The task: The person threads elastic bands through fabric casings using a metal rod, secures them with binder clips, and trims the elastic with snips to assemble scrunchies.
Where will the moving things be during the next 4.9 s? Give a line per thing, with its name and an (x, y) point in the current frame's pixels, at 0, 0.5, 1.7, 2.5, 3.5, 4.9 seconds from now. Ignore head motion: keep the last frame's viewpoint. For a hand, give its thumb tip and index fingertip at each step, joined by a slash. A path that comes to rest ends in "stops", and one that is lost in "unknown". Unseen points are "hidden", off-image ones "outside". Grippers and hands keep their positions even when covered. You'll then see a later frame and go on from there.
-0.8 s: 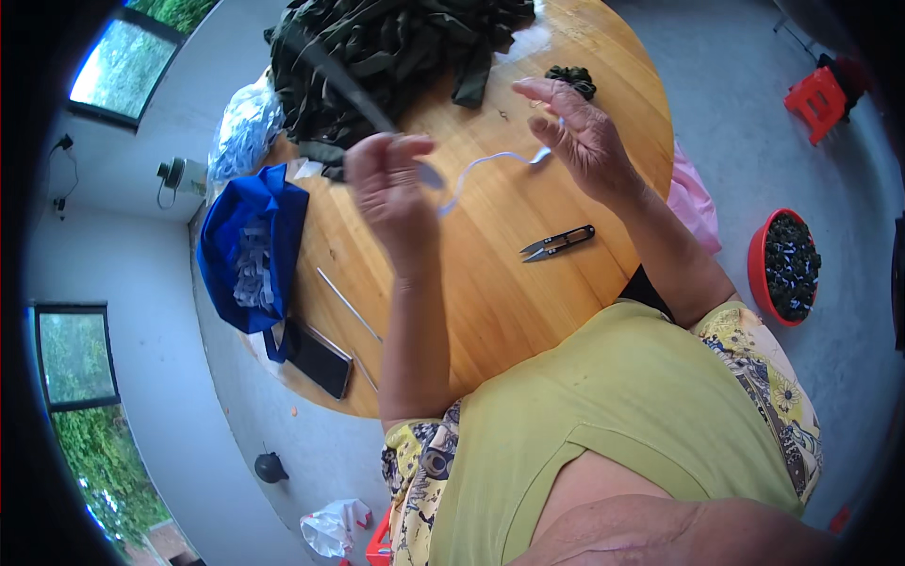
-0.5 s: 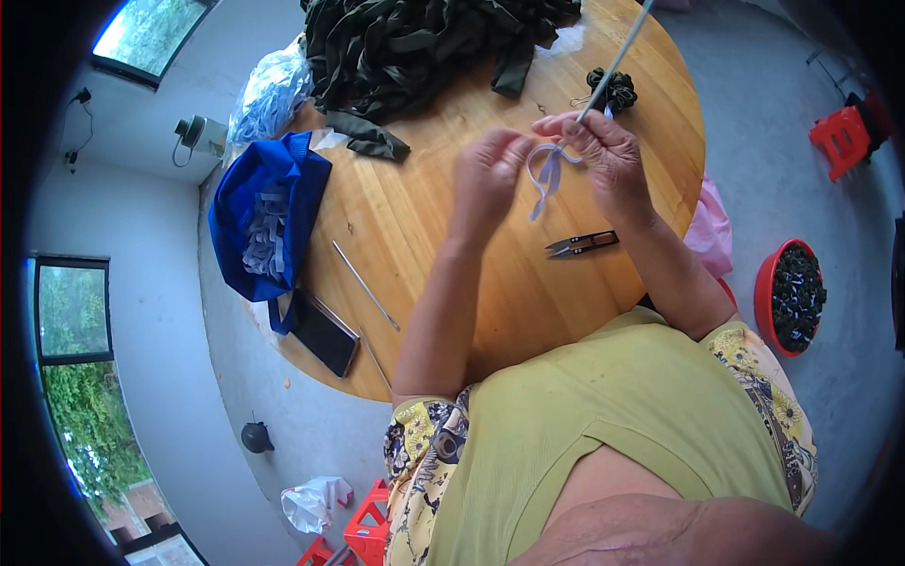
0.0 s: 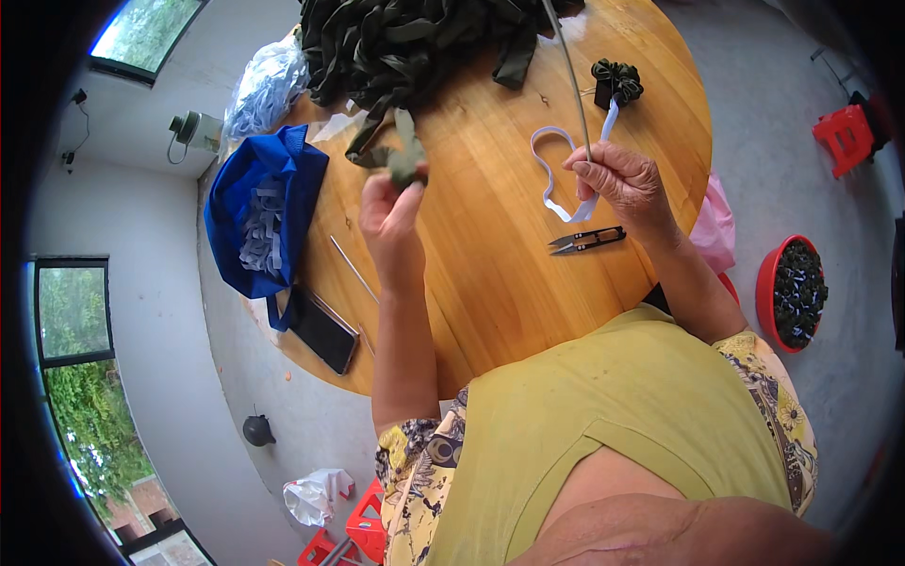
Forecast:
long metal threading rod: (573, 78) (529, 117) (569, 95) (570, 109) (506, 199) (509, 213)
white elastic band: (549, 191) (548, 171) (551, 155) (552, 156) (555, 185) (567, 182)
dark green fabric casing loop: (399, 149) (465, 232) (415, 96) (468, 308) (462, 261) (482, 246)
left hand: (416, 181)/(415, 189) (492, 344)/(492, 331) (302, 108)/(305, 106) (463, 345)/(455, 350) (419, 161)/(426, 172) (437, 171)/(445, 172)
right hand: (580, 163)/(570, 166) (576, 189)/(570, 195) (607, 174)/(594, 175) (595, 171)/(584, 172) (580, 243)/(561, 217) (577, 257)/(557, 232)

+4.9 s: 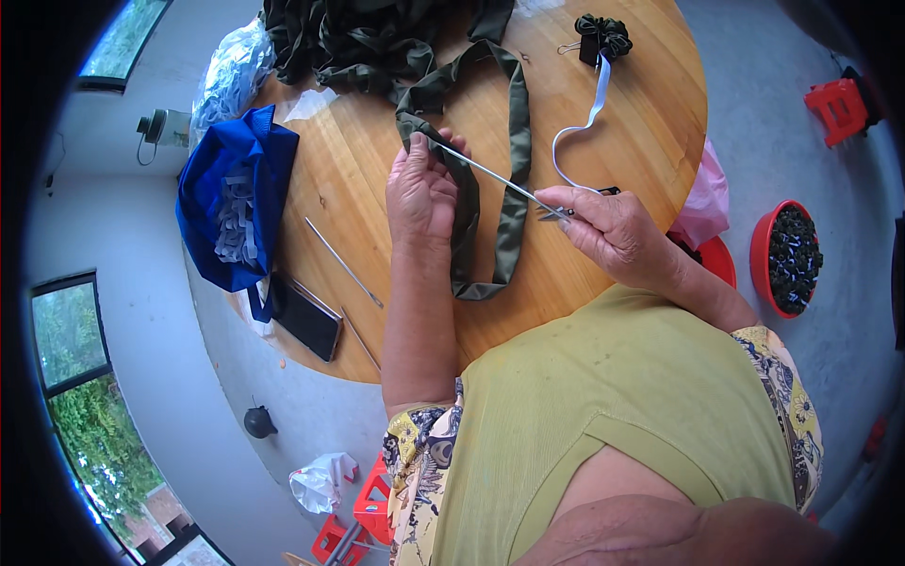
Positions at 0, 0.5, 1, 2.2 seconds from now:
long metal threading rod: (495, 175) (503, 166) (508, 163) (508, 141)
dark green fabric casing loop: (465, 212) (478, 210) (477, 212) (506, 206)
left hand: (415, 136)/(424, 137) (442, 140)/(444, 128) (430, 134)/(443, 129) (483, 142)/(493, 140)
right hand: (572, 220)/(548, 194) (574, 215)/(554, 187) (583, 210)/(563, 181) (575, 197)/(555, 169)

